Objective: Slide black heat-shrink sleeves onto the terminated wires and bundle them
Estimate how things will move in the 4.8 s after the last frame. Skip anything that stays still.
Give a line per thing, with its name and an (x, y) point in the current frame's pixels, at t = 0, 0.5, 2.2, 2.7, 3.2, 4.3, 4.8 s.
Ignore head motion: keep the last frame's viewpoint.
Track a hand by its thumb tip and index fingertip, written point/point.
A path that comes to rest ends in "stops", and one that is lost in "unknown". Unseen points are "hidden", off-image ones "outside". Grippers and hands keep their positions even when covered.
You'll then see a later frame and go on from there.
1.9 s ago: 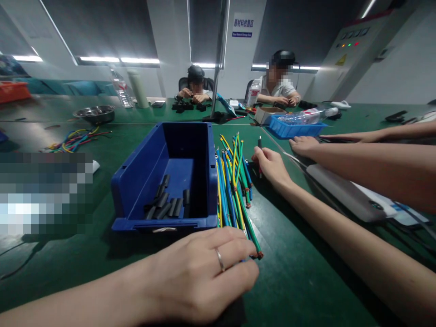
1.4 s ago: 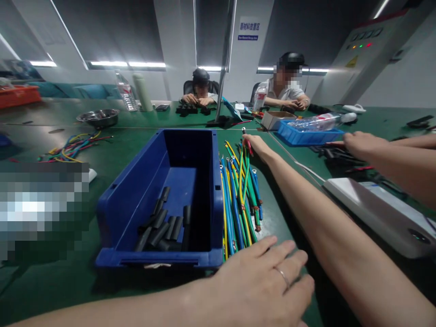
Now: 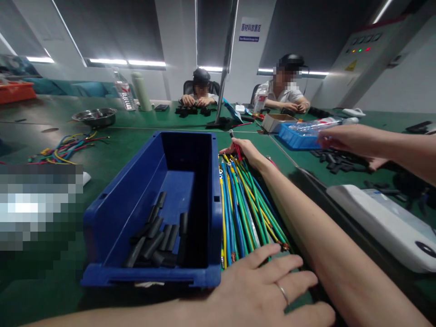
red wire with black sleeve: (236, 148) (240, 152) (269, 174) (272, 170) (272, 185) (284, 236) (303, 224)
red wire with bare ring terminal: (273, 163) (273, 163) (261, 172) (244, 192) stops
bunch of green, blue and yellow wires: (245, 209) (244, 214) hidden hidden (247, 231) (243, 227) (243, 221)
left hand: (310, 315)/(328, 311) (309, 325)/(318, 310) unknown
right hand: (229, 136)/(230, 149) (235, 138)/(231, 152) (266, 178)/(274, 194) (270, 176)/(266, 180) (270, 184)/(265, 175) (263, 210)/(265, 212) (289, 168)/(294, 165)

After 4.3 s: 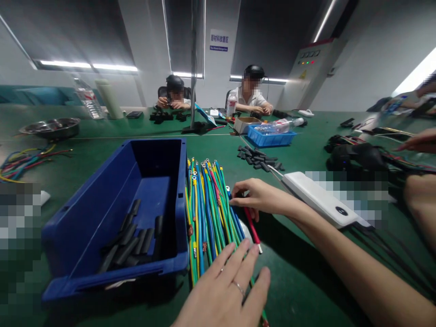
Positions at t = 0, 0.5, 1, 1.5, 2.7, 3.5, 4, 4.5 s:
red wire with black sleeve: (250, 221) (266, 208) stops
large handful of black sleeves: (259, 160) (259, 160) (250, 153) (252, 153) (137, 197) (144, 204) stops
small handful of black sleeves: hidden hidden hidden hidden (247, 166) (281, 166) (282, 168) (277, 143)
left hand: (272, 302)/(267, 269) (263, 294)/(264, 271) (260, 283)/(265, 267) (256, 278)/(263, 264) outside/(262, 276) (273, 319)/(263, 273) (272, 320)/(263, 273) outside/(265, 271)
right hand: (230, 201)/(233, 203) (251, 163)/(257, 160) (237, 152)/(245, 147) (246, 154)/(249, 149) (100, 178)/(126, 189) (267, 155)/(272, 151) (268, 158)/(273, 156) (258, 122)/(257, 122)

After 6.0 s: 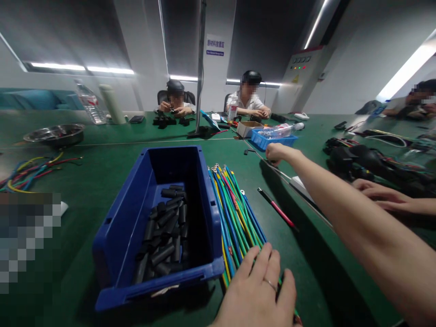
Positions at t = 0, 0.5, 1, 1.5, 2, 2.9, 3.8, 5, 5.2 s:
red wire with black sleeve: (277, 209) (277, 209) (277, 209) (277, 209) hidden hidden hidden (281, 205) (272, 179)
few black sleeves: (249, 152) (246, 148) (245, 151) (199, 128) hidden hidden hidden hidden hidden
left hand: (306, 316)/(291, 273) (291, 285)/(279, 256) (309, 309)/(289, 273) (296, 305)/(291, 274) (293, 301)/(291, 275) (289, 299)/(287, 269) (295, 299)/(291, 270) (292, 304)/(287, 284) (291, 304)/(287, 284)
right hand: (261, 152)/(264, 149) (243, 149)/(247, 145) (237, 147)/(241, 143) (198, 122)/(194, 128) (242, 191)/(234, 181) (237, 194)/(229, 196) (240, 197)/(226, 183) (267, 182)/(271, 182) (272, 177)/(276, 177)

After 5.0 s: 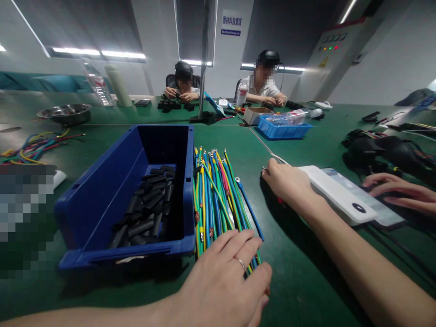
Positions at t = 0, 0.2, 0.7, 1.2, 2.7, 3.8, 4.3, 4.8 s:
red wire with black sleeve: (277, 195) (272, 168) (270, 167) (282, 179) stops
bunch of green, blue and yellow wires: (221, 200) (221, 200) (221, 200) (213, 210) (217, 196) stops
left hand: (267, 293)/(265, 273) (266, 292)/(265, 273) (267, 293)/(267, 273) (265, 291)/(266, 271) (273, 318)/(270, 280) (269, 298)/(266, 253) (266, 294)/(266, 263) (266, 279)/(268, 270)
right hand: (265, 170)/(271, 171) (272, 165)/(277, 166) (269, 162)/(274, 161) (194, 179)/(192, 178) (232, 170)/(225, 166) (231, 171)/(224, 166) (232, 172)/(224, 166) (237, 171)/(224, 158)

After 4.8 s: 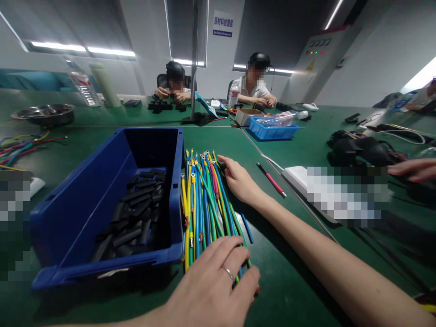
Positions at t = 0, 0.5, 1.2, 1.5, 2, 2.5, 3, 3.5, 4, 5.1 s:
red wire with bare ring terminal: (215, 179) (215, 179) (215, 179) (215, 179) (221, 164) (238, 154) (234, 155) (244, 154) hidden (232, 173)
left hand: (253, 283)/(256, 273) (259, 281)/(263, 272) (256, 283)/(261, 276) (257, 278)/(260, 274) (254, 289)/(256, 284) (251, 294)/(253, 277) (249, 299)/(256, 277) (249, 313)/(258, 276) (248, 312)/(257, 276) (259, 312)/(256, 272)
right hand: (227, 173)/(215, 161) (226, 171)/(214, 163) (212, 204)/(205, 165) (211, 196)/(205, 169) (231, 157)/(211, 163) (259, 138)/(233, 152) (234, 155)/(234, 151) (243, 143)/(244, 153) unknown

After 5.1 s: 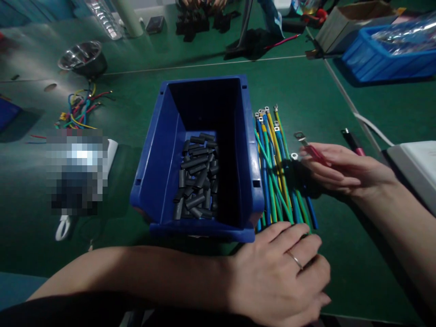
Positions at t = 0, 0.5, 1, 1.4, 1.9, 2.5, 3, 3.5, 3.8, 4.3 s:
red wire with bare ring terminal: (316, 153) (315, 154) (310, 152) (316, 154) (318, 206) (348, 162) (294, 198) (301, 198) (297, 200) (305, 204)
left hand: (331, 300)/(324, 261) outside/(351, 315) (209, 228)/(233, 210) (218, 192)/(217, 192) (223, 194)/(228, 185) (220, 194)/(229, 195) (220, 190)/(226, 184) (223, 190)/(230, 187) (221, 198)/(232, 193) (235, 195)/(231, 172)
right hand: (321, 157)/(305, 159) (314, 156)/(306, 166) (310, 154)/(301, 160) (318, 154)/(303, 159) (312, 207)/(307, 206) (337, 178)/(338, 164) (289, 194)/(286, 194) (297, 201)/(293, 201) (290, 202)/(286, 203) (296, 206)/(288, 205)

